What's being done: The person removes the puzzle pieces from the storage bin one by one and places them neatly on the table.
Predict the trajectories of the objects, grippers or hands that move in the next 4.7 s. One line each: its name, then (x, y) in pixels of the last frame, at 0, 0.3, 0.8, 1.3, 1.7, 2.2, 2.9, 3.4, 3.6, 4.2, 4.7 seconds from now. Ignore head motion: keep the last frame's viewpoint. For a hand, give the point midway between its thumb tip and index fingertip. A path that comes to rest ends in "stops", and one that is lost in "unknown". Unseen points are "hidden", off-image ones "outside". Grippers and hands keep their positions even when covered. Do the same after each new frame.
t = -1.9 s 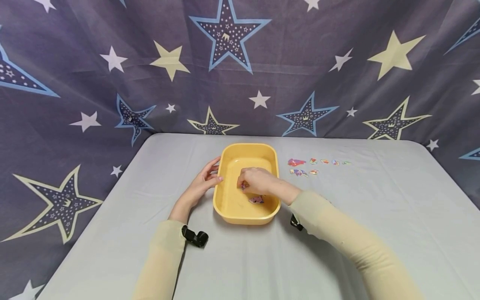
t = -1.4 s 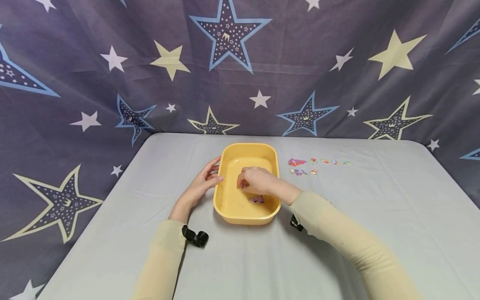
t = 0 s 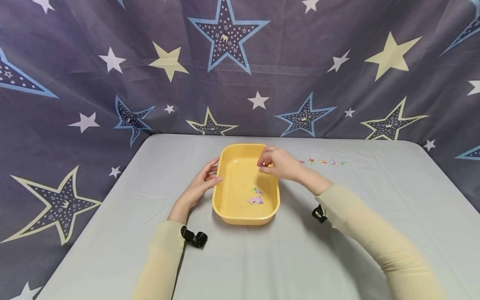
small purple puzzle piece: (263, 166) (273, 163) (289, 160) (303, 159) (312, 161) (318, 165) (322, 170) (323, 172) (323, 171) hidden hidden
right hand: (254, 168) (263, 165) (278, 163) (293, 161) (302, 162) (310, 165) (318, 170) (318, 171) (317, 170) (299, 166) (281, 167)

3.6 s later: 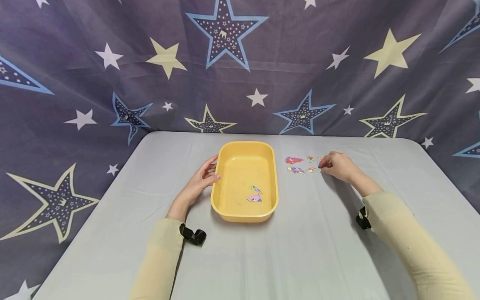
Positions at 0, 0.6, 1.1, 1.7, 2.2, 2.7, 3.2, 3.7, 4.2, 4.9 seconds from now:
pink and lilac puzzle piece: (255, 198) (255, 198) (255, 198) (255, 198) (255, 198) (252, 198) (252, 198) (252, 199) (251, 193) (264, 176)
right hand: (316, 168) (298, 164) (280, 165) (259, 170) (247, 185) (246, 197) (248, 200) (249, 199) (246, 194) (257, 177)

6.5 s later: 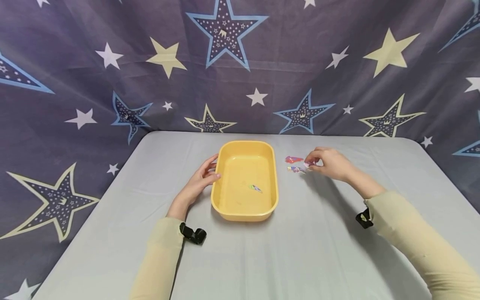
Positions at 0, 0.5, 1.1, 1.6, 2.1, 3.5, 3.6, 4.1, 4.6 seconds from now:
pink and lilac puzzle piece: (310, 164) (320, 166) (329, 165) (333, 168) stops
right hand: (302, 165) (313, 166) (321, 166) (326, 168) (327, 168) (280, 165) (276, 166) (254, 173) (246, 185)

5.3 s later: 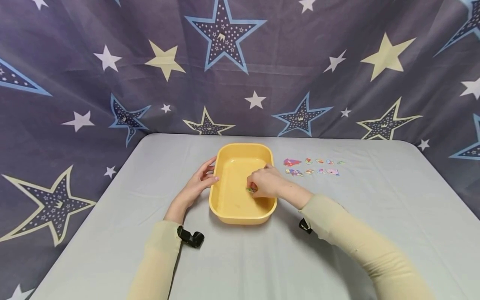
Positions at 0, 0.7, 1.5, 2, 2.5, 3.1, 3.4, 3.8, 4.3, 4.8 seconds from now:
green and purple puzzle piece: (251, 190) (252, 193) (249, 191) (253, 181) (272, 168) (304, 162) (314, 162) (327, 161) (336, 164) (344, 169)
right hand: (247, 193) (249, 192) (246, 189) (246, 182) (266, 167) (300, 161) (310, 161) (322, 161) (332, 164) (338, 169)

